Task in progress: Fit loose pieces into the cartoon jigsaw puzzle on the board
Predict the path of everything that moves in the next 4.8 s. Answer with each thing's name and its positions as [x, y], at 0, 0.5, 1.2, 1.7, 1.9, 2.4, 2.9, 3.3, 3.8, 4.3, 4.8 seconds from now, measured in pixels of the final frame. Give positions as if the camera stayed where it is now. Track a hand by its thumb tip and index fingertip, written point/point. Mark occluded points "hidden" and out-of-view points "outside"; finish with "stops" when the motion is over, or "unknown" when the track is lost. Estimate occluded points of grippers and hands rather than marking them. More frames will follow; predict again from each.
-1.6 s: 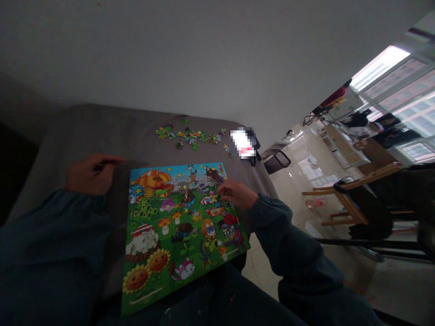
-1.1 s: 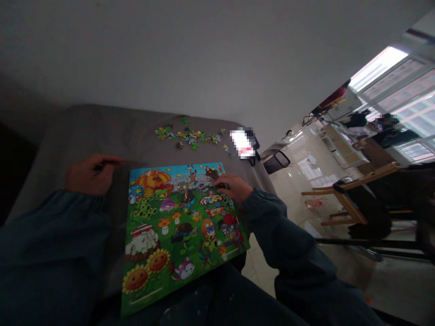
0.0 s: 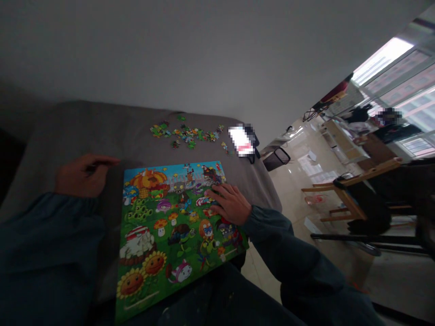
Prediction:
left hand: [105, 163]/[115, 158] [106, 163]/[116, 159] [107, 164]/[119, 160] [108, 163]/[120, 160] [109, 163]/[119, 160] [108, 163]/[120, 160] [108, 164]/[119, 162] [119, 166]/[126, 163] [141, 181]/[138, 168] [133, 175]/[136, 168] [134, 167]/[137, 164]
right hand: [210, 207]/[206, 193] [213, 205]/[209, 192] [197, 209]/[194, 191] [195, 207]/[196, 190] [197, 206]/[197, 189] [198, 215]/[192, 194] [199, 217]/[191, 195] [196, 185]/[192, 156] [201, 183]/[195, 162] [202, 167]/[197, 159] [202, 158]/[196, 157]

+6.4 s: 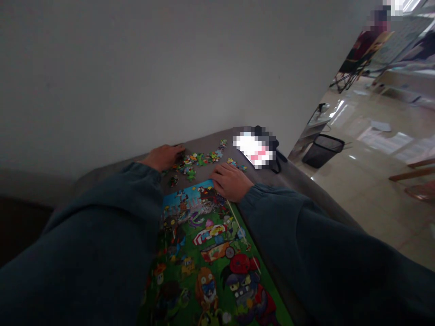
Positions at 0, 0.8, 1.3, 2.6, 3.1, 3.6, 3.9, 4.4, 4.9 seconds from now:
green jigsaw piece: hidden [143, 194] [158, 269] outside outside outside outside hidden hidden
left hand: [179, 152]/[182, 148] [138, 189]/[143, 187] [153, 269]/[161, 268] [170, 319]/outside [172, 324]/outside outside/[182, 320] outside outside [147, 204]/[149, 202]

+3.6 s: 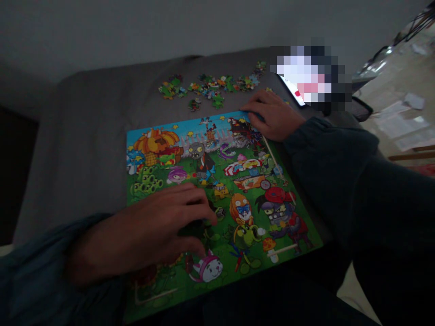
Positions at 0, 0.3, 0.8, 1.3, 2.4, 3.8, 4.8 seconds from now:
gray patterned jigsaw piece: hidden hidden hidden hidden hidden [204, 89] [186, 140]
left hand: [204, 241]/[213, 229] [209, 244]/[196, 234] [215, 245]/[197, 237] [163, 121]/[161, 123] [207, 98]/[211, 93] [210, 100]/[204, 96] [180, 136]/[184, 130]
right hand: [245, 115]/[238, 112] [245, 116]/[238, 112] [246, 115]/[237, 114] [240, 110]/[233, 110] [238, 113]/[232, 114] [233, 117]/[220, 110] [240, 112]/[228, 109]

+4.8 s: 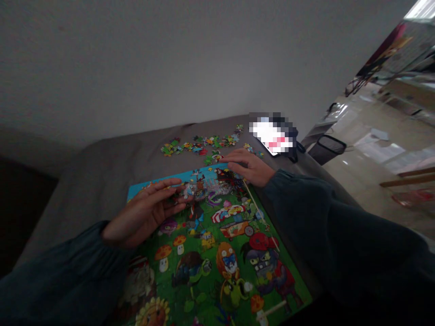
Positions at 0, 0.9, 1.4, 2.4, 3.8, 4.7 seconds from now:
gray patterned jigsaw piece: [181, 192] [162, 187] [165, 190] [191, 221] [191, 227] [193, 229]
dark green patterned jigsaw piece: [175, 198] [163, 204] hidden hidden hidden hidden
yellow and white jigsaw piece: hidden [219, 196] [225, 210] [223, 210] [225, 233] [225, 229]
left hand: [176, 189]/[180, 184] [175, 189]/[173, 180] [179, 195]/[175, 186] [193, 228]/[204, 223] [185, 232]/[199, 222] [185, 236]/[199, 223]
right hand: [226, 165]/[216, 162] [225, 198]/[219, 200] [227, 214]/[226, 218] [225, 211]/[221, 211] [226, 241]/[220, 242] [224, 237]/[217, 236]

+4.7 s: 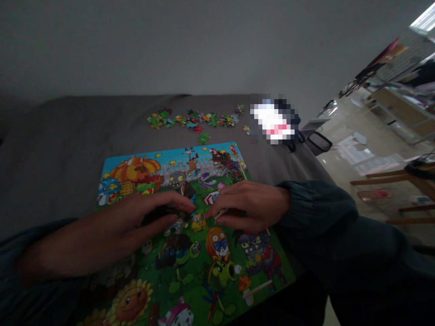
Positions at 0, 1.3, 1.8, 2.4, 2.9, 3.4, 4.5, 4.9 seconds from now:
gray patterned jigsaw piece: [181, 213] [165, 181] [165, 182] [166, 185] [167, 186] [170, 185] [193, 217] [212, 183]
dark green patterned jigsaw piece: hidden [174, 189] [175, 191] [177, 191] [177, 192] [178, 193] [182, 198] [144, 169]
yellow and white jigsaw piece: [218, 215] [218, 190] [230, 188] [230, 191] [233, 191] [230, 195] hidden hidden
left hand: [172, 220]/[189, 208] [167, 172]/[166, 162] [169, 173]/[168, 162] [172, 178]/[171, 166] [171, 180]/[169, 170] [172, 181]/[169, 169] [187, 208]/[197, 186] [160, 172]/[165, 167]
right hand: [217, 224]/[208, 222] [228, 192]/[221, 196] [234, 185]/[233, 190] [233, 190]/[233, 196] [239, 186]/[238, 195] [241, 197]/[233, 202] [211, 216]/[197, 212] [219, 186]/[206, 179]

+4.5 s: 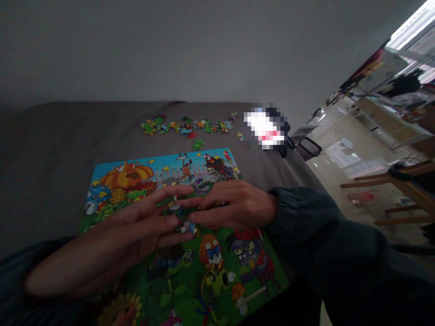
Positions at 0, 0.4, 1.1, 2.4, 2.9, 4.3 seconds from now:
gray patterned jigsaw piece: [186, 225] [205, 189] [182, 176] [181, 182] hidden hidden
dark green patterned jigsaw piece: [175, 206] [136, 177] hidden hidden [158, 197] [168, 204]
left hand: [180, 216]/[191, 193] [153, 179]/[158, 174] [164, 201]/[177, 193] [160, 193]/[174, 186] [161, 193]/[178, 175] [154, 176]/[186, 172]
right hand: [205, 223]/[190, 220] [212, 193]/[200, 186] [187, 176]/[178, 174] [189, 200]/[184, 192] [189, 199]/[180, 192] [181, 218]/[166, 194]

